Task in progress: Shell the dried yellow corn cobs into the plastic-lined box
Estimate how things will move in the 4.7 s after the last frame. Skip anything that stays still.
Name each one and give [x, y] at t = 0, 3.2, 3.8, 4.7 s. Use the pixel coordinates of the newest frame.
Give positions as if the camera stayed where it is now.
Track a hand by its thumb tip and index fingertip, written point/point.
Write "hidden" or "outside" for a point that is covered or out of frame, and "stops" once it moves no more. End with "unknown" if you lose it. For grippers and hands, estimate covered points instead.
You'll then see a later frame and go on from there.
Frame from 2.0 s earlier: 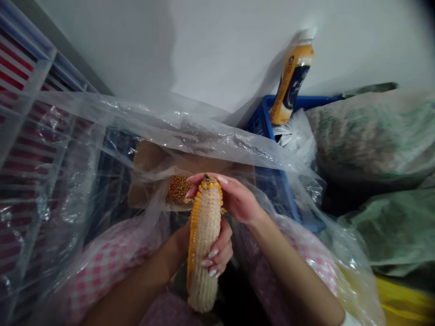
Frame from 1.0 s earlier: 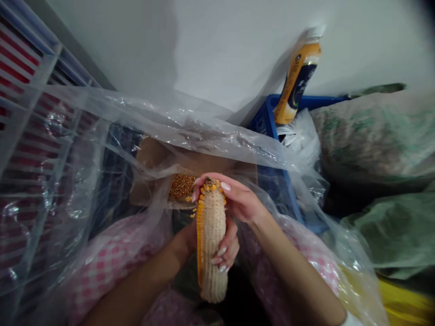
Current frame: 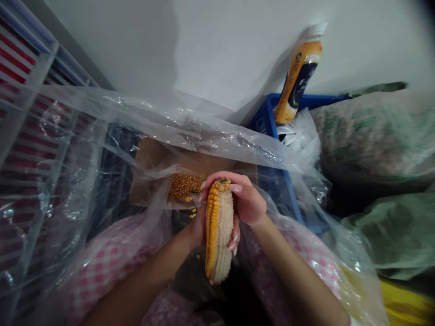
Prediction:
partly shelled yellow corn cob: [220, 230] [216, 219] [207, 198] [207, 204]
left hand: [218, 191]/[232, 239] [210, 186]/[224, 195] [187, 174]/[207, 178] [195, 183]/[209, 182]
right hand: [228, 187]/[206, 188] [234, 162]/[221, 187] [225, 158]/[207, 179] [215, 167]/[211, 187]

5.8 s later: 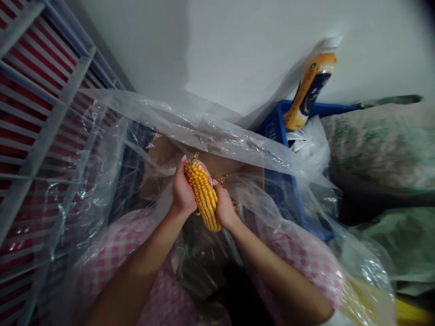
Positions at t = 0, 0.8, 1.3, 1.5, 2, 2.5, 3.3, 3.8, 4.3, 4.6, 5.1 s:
partly shelled yellow corn cob: [203, 195] [207, 198] [207, 198] [206, 202] [196, 185] [184, 176] [212, 191] [212, 197] [213, 198] [217, 204] [202, 191]
left hand: [182, 157]/[202, 173] [192, 158]/[209, 179] [195, 155]/[209, 178] [191, 151]/[204, 175] [181, 140]/[186, 152] [167, 132]/[170, 142] [221, 161]/[213, 171] [224, 166]/[212, 172] [226, 168]/[215, 170] [224, 167]/[218, 174] [192, 135]/[191, 152]
right hand: [213, 181]/[201, 194] [211, 190]/[200, 196] unknown

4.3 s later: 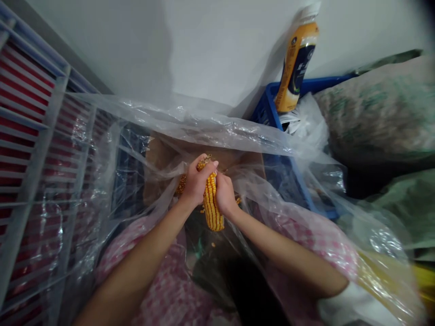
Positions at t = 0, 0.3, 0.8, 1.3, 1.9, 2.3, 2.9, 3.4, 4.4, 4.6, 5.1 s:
partly shelled yellow corn cob: [211, 195] [214, 200] [197, 190] [187, 171] [196, 171] [197, 172] [198, 171] [199, 170] [194, 169] [188, 166] [193, 165]
left hand: [218, 163]/[208, 167] [215, 162]/[211, 170] [177, 136]/[179, 153] [153, 135]/[157, 144] [185, 144]/[194, 157] [189, 145]/[198, 160] [195, 147]/[201, 163] [196, 148]/[201, 163] [175, 134]/[195, 158] [161, 131]/[185, 151] [185, 137]/[195, 154]

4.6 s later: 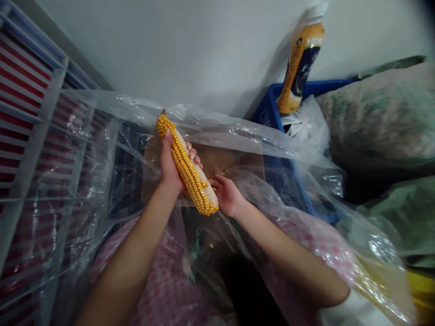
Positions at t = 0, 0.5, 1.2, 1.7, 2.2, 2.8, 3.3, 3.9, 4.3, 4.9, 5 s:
partly shelled yellow corn cob: [188, 166] [193, 165] [179, 165] [193, 169] [180, 165] [177, 164] [178, 167] [161, 160] [166, 160] stops
left hand: [162, 129]/[186, 150] [186, 136]/[196, 154] [144, 130]/[173, 146] [173, 137]/[193, 156] [153, 136]/[177, 150] [149, 135]/[171, 148] [148, 137]/[175, 153] [112, 140]/[148, 145] [119, 139]/[154, 146] [126, 136]/[160, 146] [128, 134]/[160, 146]
right hand: [215, 176]/[207, 183] [213, 159]/[198, 178] [227, 147]/[215, 168] [221, 148]/[216, 166] [215, 159]/[213, 187] [210, 160]/[212, 184] [212, 164]/[217, 186] [204, 175]/[197, 179] [209, 176]/[205, 183] [214, 171]/[205, 181] [216, 167]/[205, 177]

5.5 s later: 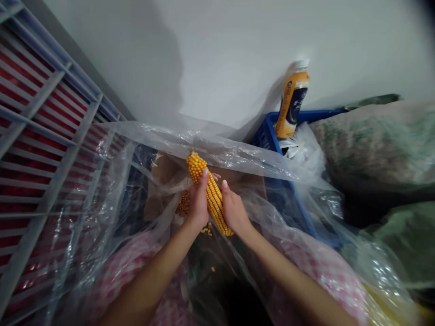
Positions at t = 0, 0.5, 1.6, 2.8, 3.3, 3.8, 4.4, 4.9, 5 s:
left hand: [202, 169]/[212, 176] [205, 170]/[205, 178] [215, 176]/[208, 180] [216, 179]/[211, 181] [215, 178]/[210, 181] [216, 178]/[213, 184] [211, 169]/[209, 179] [199, 162]/[200, 173] [194, 160]/[196, 172]
right hand: [223, 182]/[208, 189] [222, 183]/[210, 204] [222, 190]/[219, 203] [221, 192]/[217, 203] [221, 192]/[218, 204] [222, 193]/[220, 203] [220, 190]/[212, 199] [221, 182]/[214, 199] [222, 179]/[214, 196]

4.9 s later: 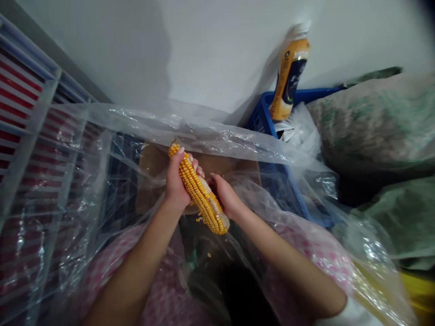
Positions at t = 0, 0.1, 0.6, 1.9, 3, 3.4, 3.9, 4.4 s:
partly shelled yellow corn cob: [199, 189] [198, 187] [185, 180] [186, 181] [187, 183] [191, 185] stops
left hand: [185, 148]/[188, 162] [178, 147]/[183, 160] [152, 146]/[162, 159] [158, 145]/[166, 155] [158, 145]/[168, 156] [161, 145]/[170, 156] [164, 145]/[173, 156] [168, 146]/[175, 156]
right hand: [212, 170]/[206, 188] [214, 167]/[206, 185] [199, 189]/[206, 168] [198, 184]/[203, 193] [201, 179]/[203, 196] [207, 170]/[205, 197] [203, 168]/[198, 186] [199, 174]/[196, 178]

